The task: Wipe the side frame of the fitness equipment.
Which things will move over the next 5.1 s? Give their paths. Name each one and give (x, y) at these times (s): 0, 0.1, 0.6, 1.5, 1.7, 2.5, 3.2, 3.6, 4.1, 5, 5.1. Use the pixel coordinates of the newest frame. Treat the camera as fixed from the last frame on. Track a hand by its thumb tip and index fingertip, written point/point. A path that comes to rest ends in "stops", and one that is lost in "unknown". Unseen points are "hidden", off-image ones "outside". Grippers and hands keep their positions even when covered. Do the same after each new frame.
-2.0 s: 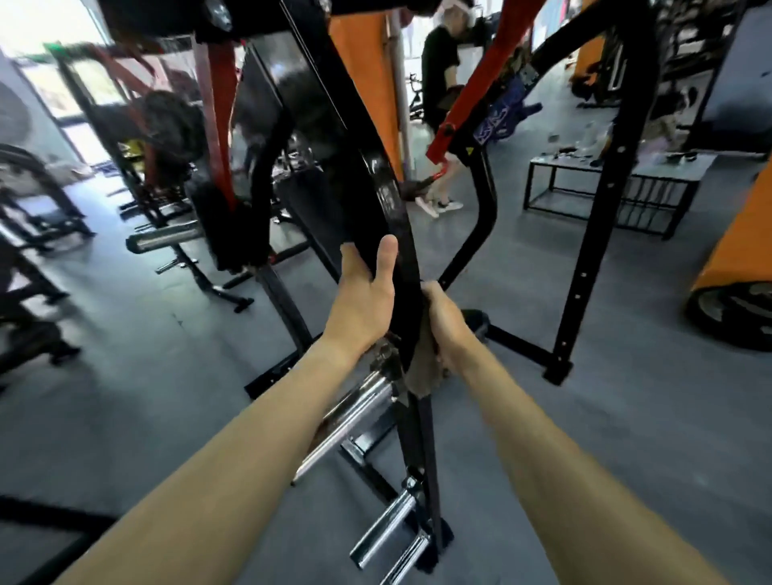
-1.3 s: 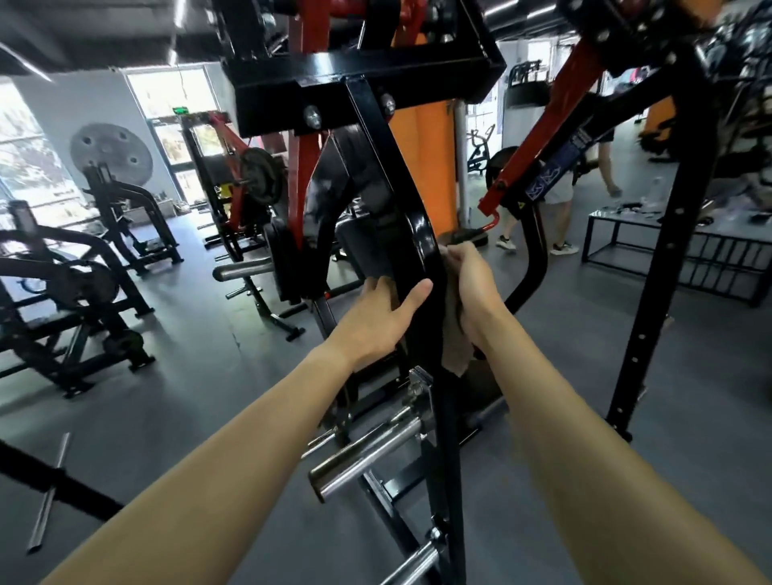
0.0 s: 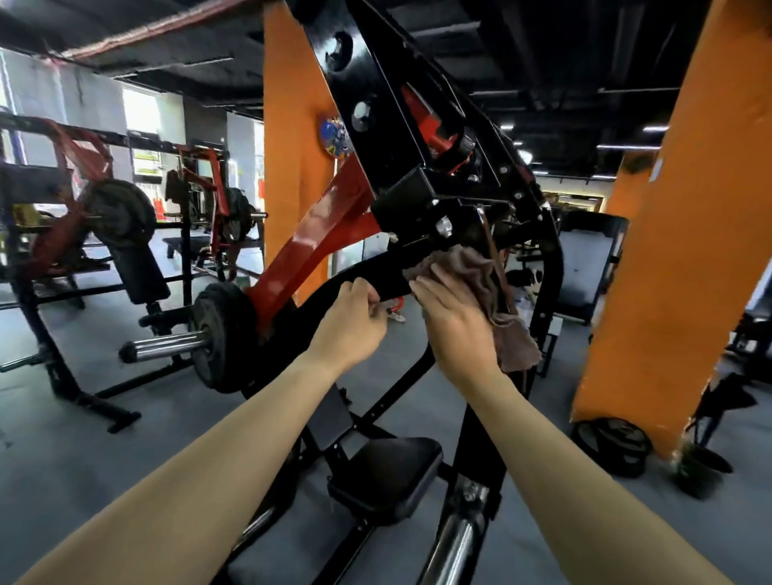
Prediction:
brown cleaning cloth: (489, 296) (459, 290) (386, 277) (385, 251) (418, 247) (408, 251) (385, 268) (376, 292) (374, 307) (367, 321) (348, 332)
left hand: (379, 302)/(375, 300) (373, 299)/(369, 297) (322, 271)/(331, 263) (350, 264)/(358, 260) (347, 263)/(355, 262) (350, 263)/(354, 264) (349, 263)/(357, 262) (349, 262)/(351, 264) stops
right hand: (439, 315)/(423, 278) (435, 317)/(414, 274) (345, 286)/(345, 278) (350, 261)/(370, 264) (387, 243)/(403, 255) (381, 249)/(392, 239) (372, 258)/(385, 248) (380, 271)/(398, 260) (388, 274)/(401, 262) (410, 290)/(399, 275) (400, 295)/(386, 278)

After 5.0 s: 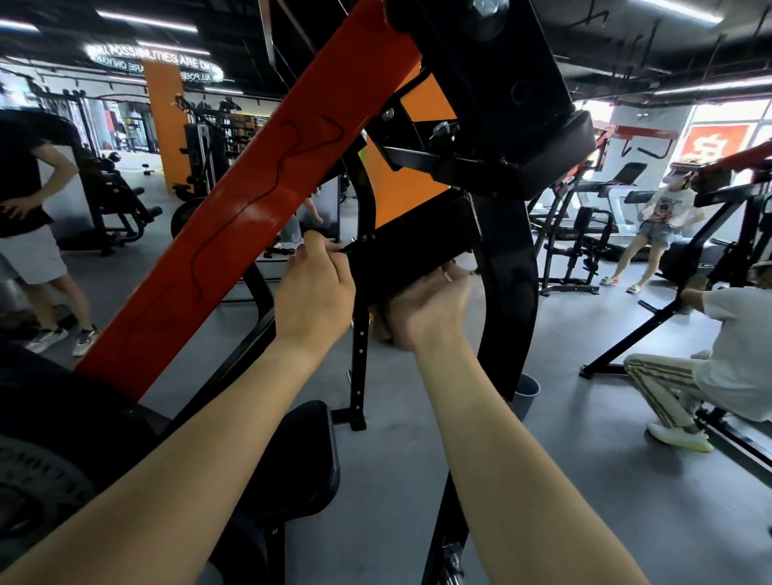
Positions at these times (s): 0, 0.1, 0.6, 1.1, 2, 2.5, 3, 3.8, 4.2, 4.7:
brown cleaning cloth: (384, 318) (357, 343) (344, 352) (342, 356) (348, 413) (350, 366) (373, 277) (365, 288) (301, 342) (297, 339)
left hand: (327, 250)/(331, 251) (327, 249)/(333, 252) (323, 252)/(331, 251) (328, 250)/(335, 262) (313, 344)/(332, 340) (286, 300)/(302, 294) (365, 276)/(348, 232) (356, 267)/(339, 248) (285, 334)/(269, 314) (282, 335)/(266, 310)
right hand: (434, 263)/(411, 248) (417, 272)/(385, 256) (401, 280)/(365, 265) (381, 298)/(366, 283) (356, 367)/(351, 357) (403, 345)/(386, 362) (393, 291)/(399, 288) (385, 292)/(379, 299) (321, 338)/(316, 340) (310, 349)/(299, 346)

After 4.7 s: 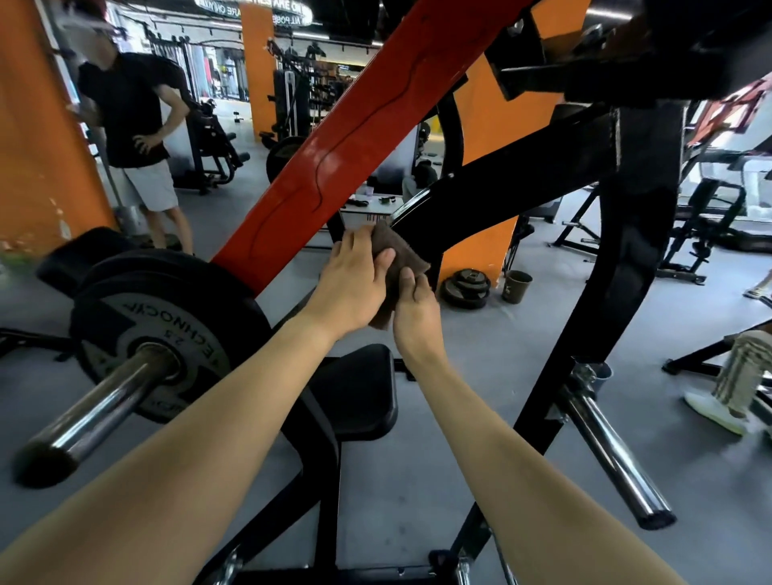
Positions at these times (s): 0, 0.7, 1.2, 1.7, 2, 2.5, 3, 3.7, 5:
brown cleaning cloth: (398, 259) (352, 294) (352, 292) (309, 303) (307, 335) (324, 357) (321, 343) (325, 363) (311, 296)
left hand: (387, 251)/(372, 228) (337, 299)/(320, 278) (340, 309)/(330, 267) (325, 356)/(292, 306) (326, 388)/(296, 343) (320, 376)/(303, 349) (308, 343)/(299, 335) (304, 332)/(298, 335) (253, 306)/(252, 289)
right hand: (410, 269)/(397, 268) (359, 308)/(350, 307) (364, 314)/(361, 305) (333, 350)/(326, 340) (326, 358)/(311, 356) (337, 332)/(326, 334) (353, 299)/(317, 303) (345, 317)/(330, 319) (266, 349)/(278, 320)

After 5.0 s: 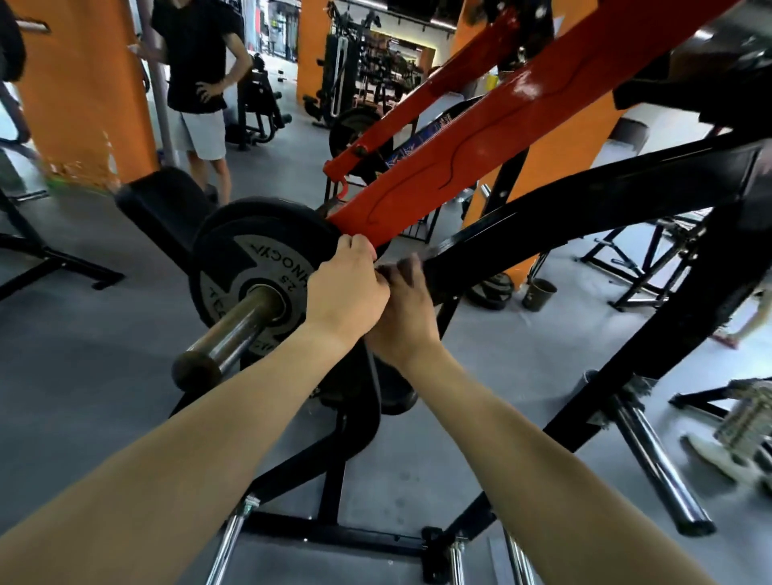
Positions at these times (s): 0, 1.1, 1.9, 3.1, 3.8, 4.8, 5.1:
brown cleaning cloth: (408, 268) (464, 283) (542, 227) (653, 204) (654, 119) outside outside
left hand: (369, 268)/(368, 251) (456, 245)/(452, 230) (512, 232)/(510, 218) (666, 134)/(711, 115) outside outside outside
right hand: (362, 310)/(371, 285) (475, 248)/(477, 221) (559, 229)/(559, 180) (686, 151)/(659, 153) (759, 44)/(717, 56) outside outside

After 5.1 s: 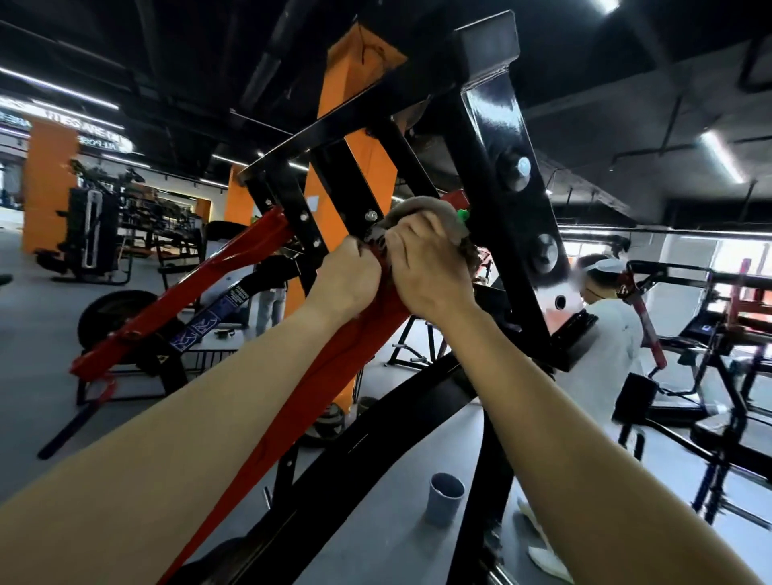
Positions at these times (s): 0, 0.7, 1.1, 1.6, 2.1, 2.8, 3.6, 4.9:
brown cleaning cloth: (434, 221) (443, 259) (448, 251) (465, 262) (422, 315) (449, 280) (441, 290) (388, 309)
left hand: (369, 247)/(372, 256) (383, 243)/(376, 255) (380, 245)/(374, 252) (384, 245)/(381, 256) (370, 251)/(375, 262) (369, 251)/(374, 268) (334, 290)/(346, 302) (341, 287)/(346, 291)
right hand: (394, 239)/(388, 247) (431, 276)/(431, 256) (443, 260)/(453, 246) (457, 265)/(463, 249) (429, 298)/(436, 296) (436, 291)/(416, 285) (415, 311)/(419, 283) (368, 345)/(366, 321)

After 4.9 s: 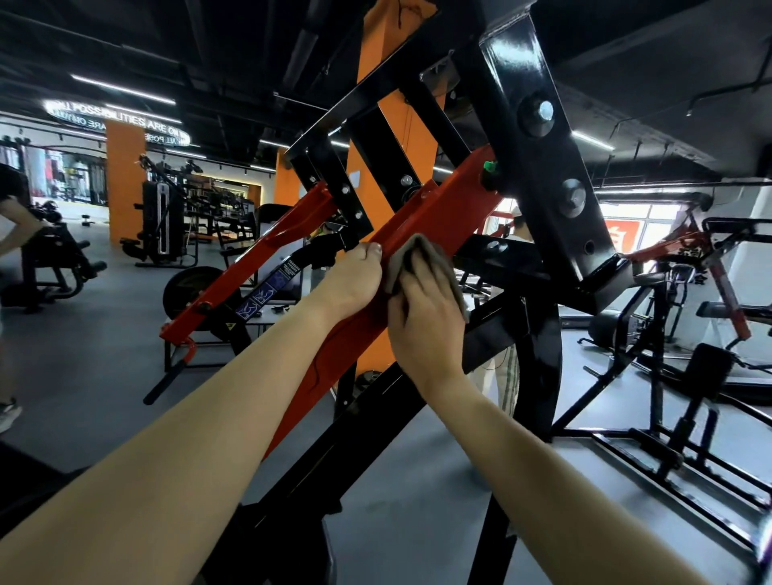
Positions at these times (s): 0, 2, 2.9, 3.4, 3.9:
brown cleaning cloth: (419, 259) (398, 258) (438, 250) (451, 255) (424, 273)
left hand: (376, 243)/(383, 248) (323, 259)/(331, 268) (378, 243)/(383, 241) (398, 242)/(386, 246) (396, 241)/(386, 248)
right hand: (401, 291)/(400, 272) (346, 282)/(347, 280) (431, 271)/(424, 253) (446, 251)/(459, 246) (413, 234)/(427, 247)

